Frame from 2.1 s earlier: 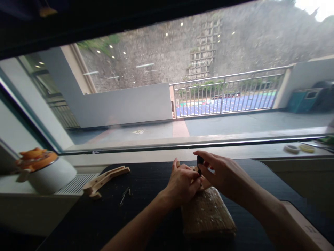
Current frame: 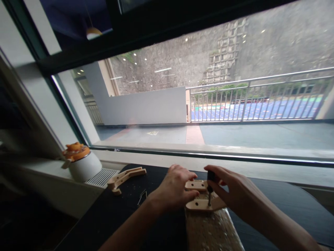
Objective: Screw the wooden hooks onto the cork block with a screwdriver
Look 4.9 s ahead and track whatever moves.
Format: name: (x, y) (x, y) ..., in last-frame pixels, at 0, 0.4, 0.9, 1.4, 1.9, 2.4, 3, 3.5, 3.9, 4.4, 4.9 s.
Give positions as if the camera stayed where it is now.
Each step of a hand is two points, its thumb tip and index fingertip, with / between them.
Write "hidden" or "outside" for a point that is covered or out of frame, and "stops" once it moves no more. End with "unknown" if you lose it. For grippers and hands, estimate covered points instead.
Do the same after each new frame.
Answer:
left hand: (199, 195)/(199, 184) (214, 198)/(210, 199) (213, 199)/(211, 202) (214, 199)/(209, 203) (217, 198)/(212, 201) stops
right hand: (211, 180)/(203, 169) (212, 178)/(202, 172) (209, 181)/(203, 183) (212, 179)/(201, 174) (214, 179)/(205, 171) (213, 178)/(204, 172) (215, 179)/(208, 173) (215, 179)/(207, 175) (216, 178)/(205, 172) stops

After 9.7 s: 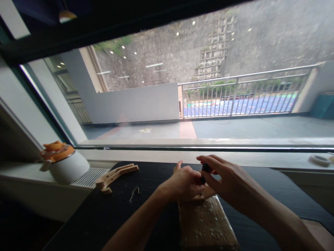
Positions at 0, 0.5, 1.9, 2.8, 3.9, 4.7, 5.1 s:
left hand: (203, 188)/(201, 192) (203, 188)/(200, 192) (203, 188)/(200, 191) (203, 188)/(200, 191) (208, 188)/(203, 190) (206, 183)/(201, 179) (209, 181)/(204, 177)

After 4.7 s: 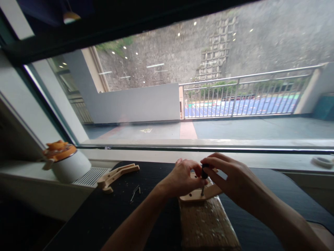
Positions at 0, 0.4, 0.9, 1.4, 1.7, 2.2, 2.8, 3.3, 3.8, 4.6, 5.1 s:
left hand: (208, 184)/(202, 180) (210, 182)/(205, 177) (211, 180)/(205, 176) (209, 178)/(207, 177) (208, 178)/(207, 178) (209, 179)/(207, 179) (209, 179)/(209, 180) (209, 180)/(208, 180) (207, 200)/(203, 196) (205, 198)/(200, 197) (206, 198)/(200, 196)

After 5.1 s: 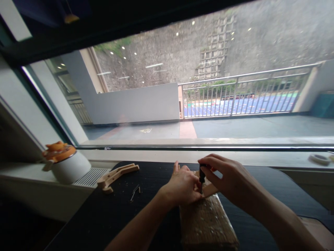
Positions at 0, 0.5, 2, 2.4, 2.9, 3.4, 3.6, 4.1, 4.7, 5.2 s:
right hand: (204, 167)/(197, 166) (205, 167)/(198, 166) (205, 168)/(201, 166) (205, 168)/(199, 168) (205, 168)/(201, 168) (204, 168)/(198, 167) (205, 169)/(197, 168) (206, 168)/(201, 168) (206, 168)/(204, 168) (207, 166)/(203, 166)

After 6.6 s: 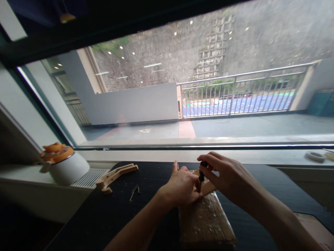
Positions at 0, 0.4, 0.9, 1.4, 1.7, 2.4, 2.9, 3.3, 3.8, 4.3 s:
black-handled screwdriver: (201, 176) (203, 177) (201, 172) (199, 173) (197, 172) (195, 173) (196, 175) stops
left hand: (202, 194)/(198, 193) (202, 193)/(199, 193) (193, 189)/(196, 177) (193, 191)/(194, 189) (194, 194)/(196, 191) (191, 193)/(197, 192) (192, 190)/(196, 189) (189, 189)/(194, 183) (177, 192)/(183, 179) (176, 192)/(183, 182)
right hand: (204, 166)/(198, 163) (207, 167)/(200, 164) (208, 166)/(205, 170) (204, 165)/(202, 168) (205, 165)/(201, 171) (203, 166)/(201, 170) (202, 167)/(201, 172) (206, 171)/(204, 177) (204, 170)/(201, 176) (206, 168)/(203, 175)

